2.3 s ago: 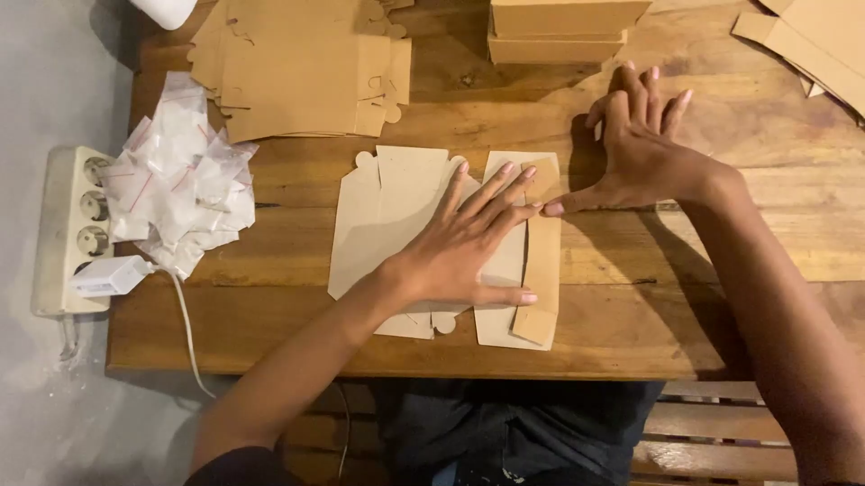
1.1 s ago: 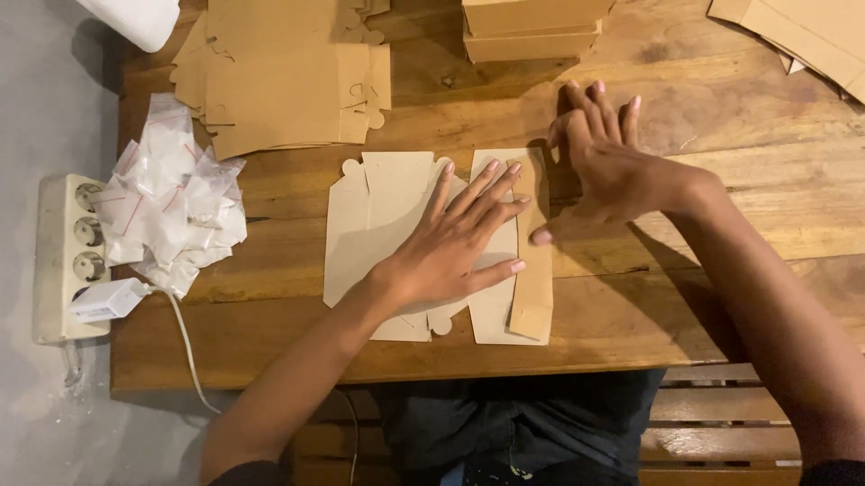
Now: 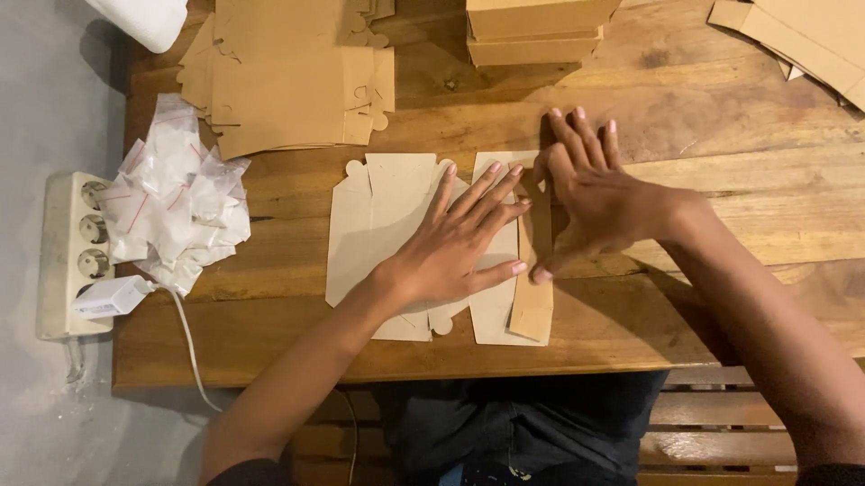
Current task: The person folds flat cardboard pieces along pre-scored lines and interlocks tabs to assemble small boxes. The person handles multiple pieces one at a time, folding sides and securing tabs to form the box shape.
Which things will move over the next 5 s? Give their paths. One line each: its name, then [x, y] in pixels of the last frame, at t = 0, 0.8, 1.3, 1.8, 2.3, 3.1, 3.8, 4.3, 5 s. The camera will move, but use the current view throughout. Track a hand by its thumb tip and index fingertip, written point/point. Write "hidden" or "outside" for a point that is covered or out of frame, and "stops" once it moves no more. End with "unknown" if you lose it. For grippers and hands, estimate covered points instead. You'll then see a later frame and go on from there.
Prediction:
left hand: [525, 267]/[530, 201] [525, 267]/[531, 203] [524, 266]/[528, 209] [525, 267]/[529, 206] [526, 267]/[512, 216] [524, 266]/[529, 204] [524, 267]/[528, 200] [526, 266]/[521, 210] [526, 266]/[520, 198]
right hand: [533, 284]/[559, 196] [541, 225]/[569, 134] [542, 218]/[598, 129] [530, 271]/[526, 133] [522, 319]/[489, 169] [546, 195]/[558, 95] [536, 259]/[531, 117] [535, 315]/[496, 159] [548, 214]/[565, 75]

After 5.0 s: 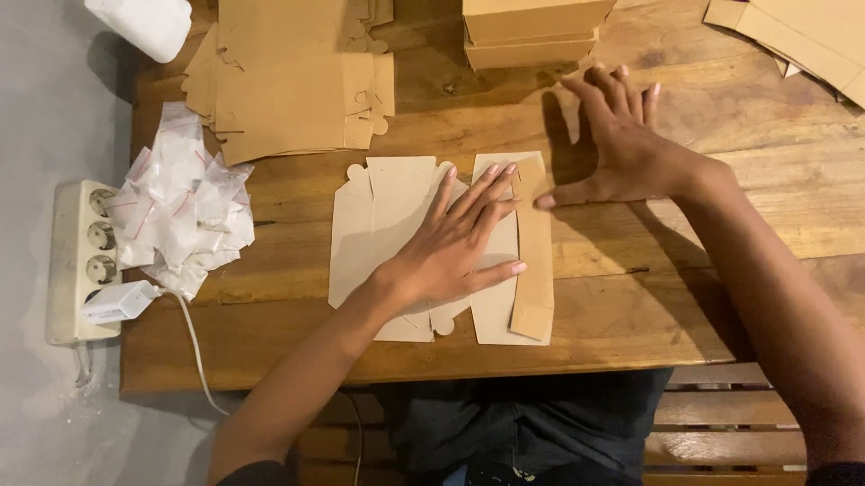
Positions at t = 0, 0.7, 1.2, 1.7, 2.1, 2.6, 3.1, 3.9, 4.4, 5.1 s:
left hand: [525, 266]/[519, 199] [526, 267]/[519, 199] [526, 267]/[518, 205] [523, 265]/[517, 203] [524, 267]/[520, 201] [525, 268]/[518, 197] [507, 265]/[518, 204] [396, 209]/[382, 160] [400, 207]/[389, 159] [400, 207]/[391, 160]
right hand: [546, 214]/[561, 76] [531, 270]/[521, 122] [535, 311]/[494, 158] [544, 198]/[553, 91] [548, 235]/[554, 94] [533, 300]/[502, 148] [533, 280]/[504, 134] [546, 226]/[529, 119] [534, 306]/[485, 166] [531, 231]/[507, 131]

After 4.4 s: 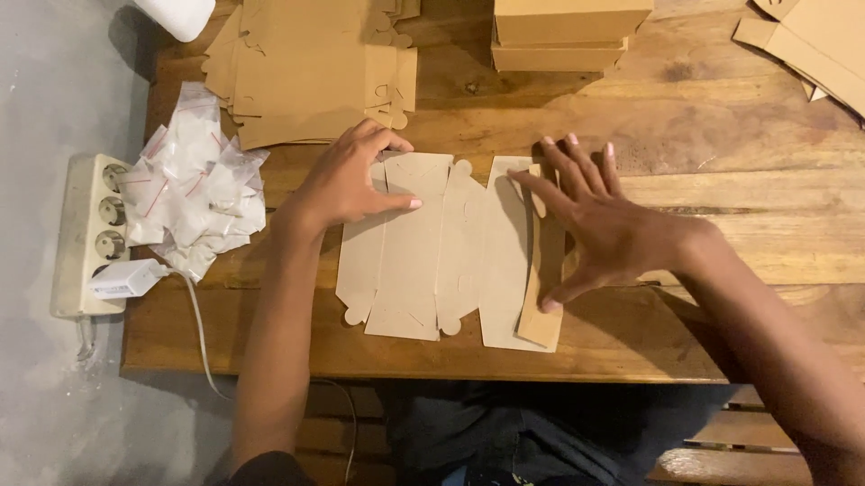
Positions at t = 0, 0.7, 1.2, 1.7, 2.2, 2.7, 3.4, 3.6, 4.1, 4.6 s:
die-cut cardboard box blank, brown with a cream inner side: [451, 250] [452, 250] [450, 249] [448, 222] [442, 145] [420, 100] [480, 209] [481, 197] [465, 215] [452, 216]
left hand: [415, 205]/[407, 156] [416, 205]/[409, 157] [415, 204]/[407, 156] [400, 152]/[391, 144] [308, 79]/[281, 91] [309, 141]/[309, 157] [377, 275]/[390, 261] [298, 223]/[345, 223] [522, 250]/[529, 180] [531, 264]/[536, 183]
right hand: [543, 314]/[505, 170] [546, 239]/[529, 136] [553, 246]/[509, 221] [568, 242]/[554, 232] [590, 153]/[565, 150] [605, 106]/[554, 158] [584, 169]/[617, 193] [574, 176]/[606, 200] [591, 169]/[584, 194] [564, 205]/[553, 192]

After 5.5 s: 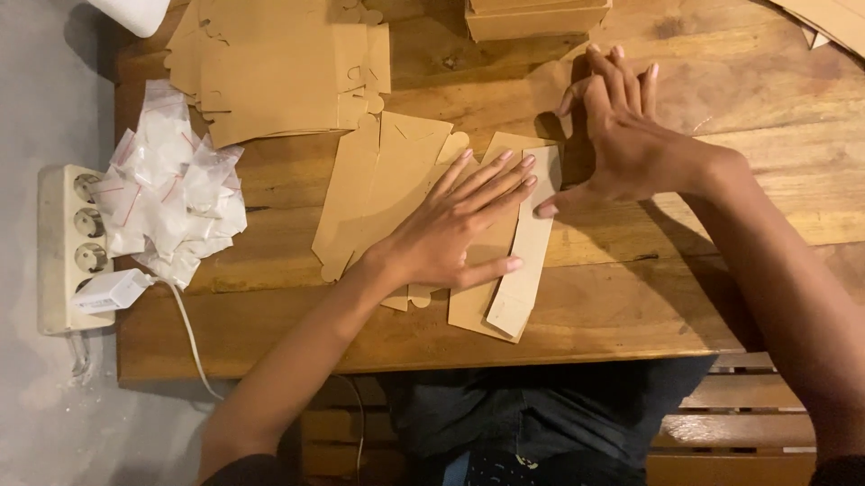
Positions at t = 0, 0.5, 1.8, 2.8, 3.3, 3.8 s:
left hand: [522, 265]/[538, 181] [521, 256]/[523, 195] [519, 258]/[533, 186] [519, 255]/[538, 180] [518, 256]/[535, 179] [520, 257]/[528, 189]
right hand: [546, 225]/[576, 122] [525, 291]/[519, 145] [525, 284]/[508, 115] [555, 200]/[574, 50] [549, 212]/[566, 64] [525, 289]/[503, 113]

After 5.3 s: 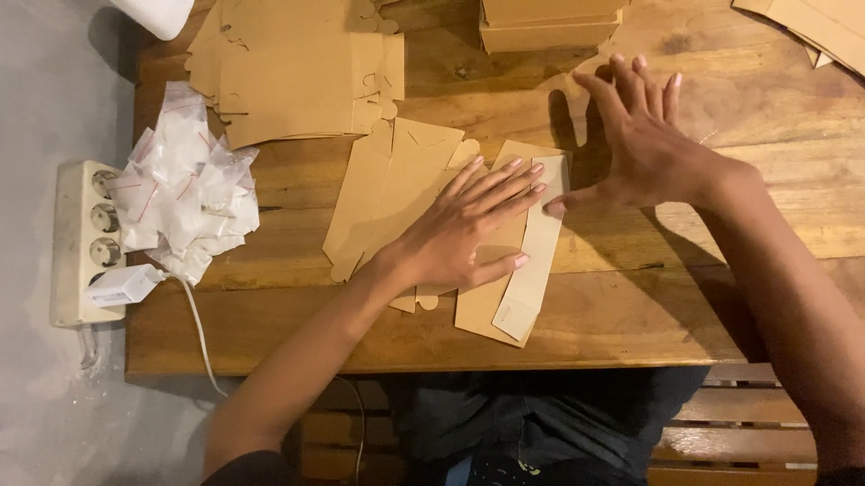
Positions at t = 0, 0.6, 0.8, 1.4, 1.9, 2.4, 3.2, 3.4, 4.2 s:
left hand: [525, 261]/[546, 186] [527, 269]/[540, 193] [524, 275]/[537, 197] [633, 447]/[669, 411] [649, 386]/[680, 363] [681, 423]/[695, 414] [520, 256]/[508, 219] [522, 257]/[531, 225] [526, 256]/[532, 221]
right hand: [557, 224]/[576, 72] [532, 271]/[523, 118] [532, 292]/[512, 135] [538, 252]/[505, 155] [564, 202]/[536, 143] [554, 244]/[519, 135] [507, 326]/[495, 149] [523, 305]/[512, 128] [568, 201]/[583, 63]

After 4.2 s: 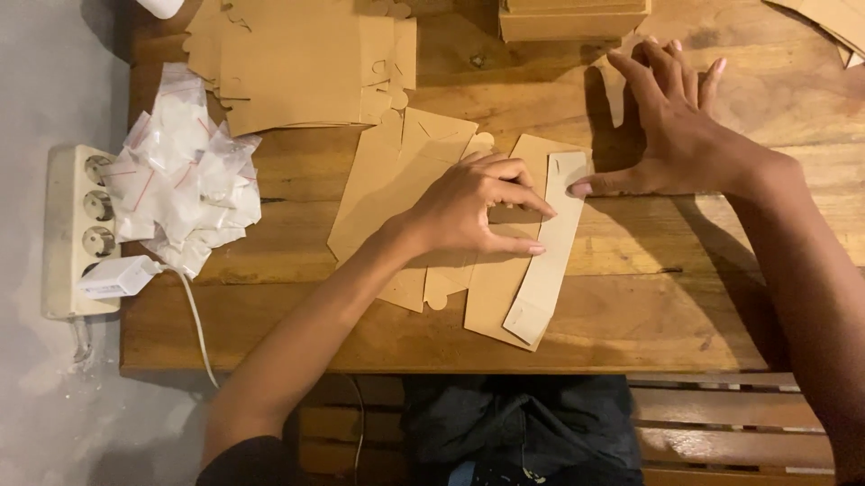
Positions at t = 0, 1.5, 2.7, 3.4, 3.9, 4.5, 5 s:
die-cut cardboard box blank, brown with a cream inner side: [458, 225] [457, 227] [457, 228] [458, 227] [462, 230] [491, 65] [437, 183]
left hand: [541, 255]/[548, 219] [541, 254]/[548, 221] [536, 228]/[544, 218] [541, 217]/[544, 217] [481, 128]/[497, 156] [151, 50]/[316, 40] [348, 153]/[332, 149]
right hand: [586, 199]/[608, 53] [558, 263]/[563, 83] [536, 290]/[514, 138] [542, 279]/[515, 143] [607, 237]/[581, 236] [638, 107]/[658, 71] [573, 142]/[573, 125]

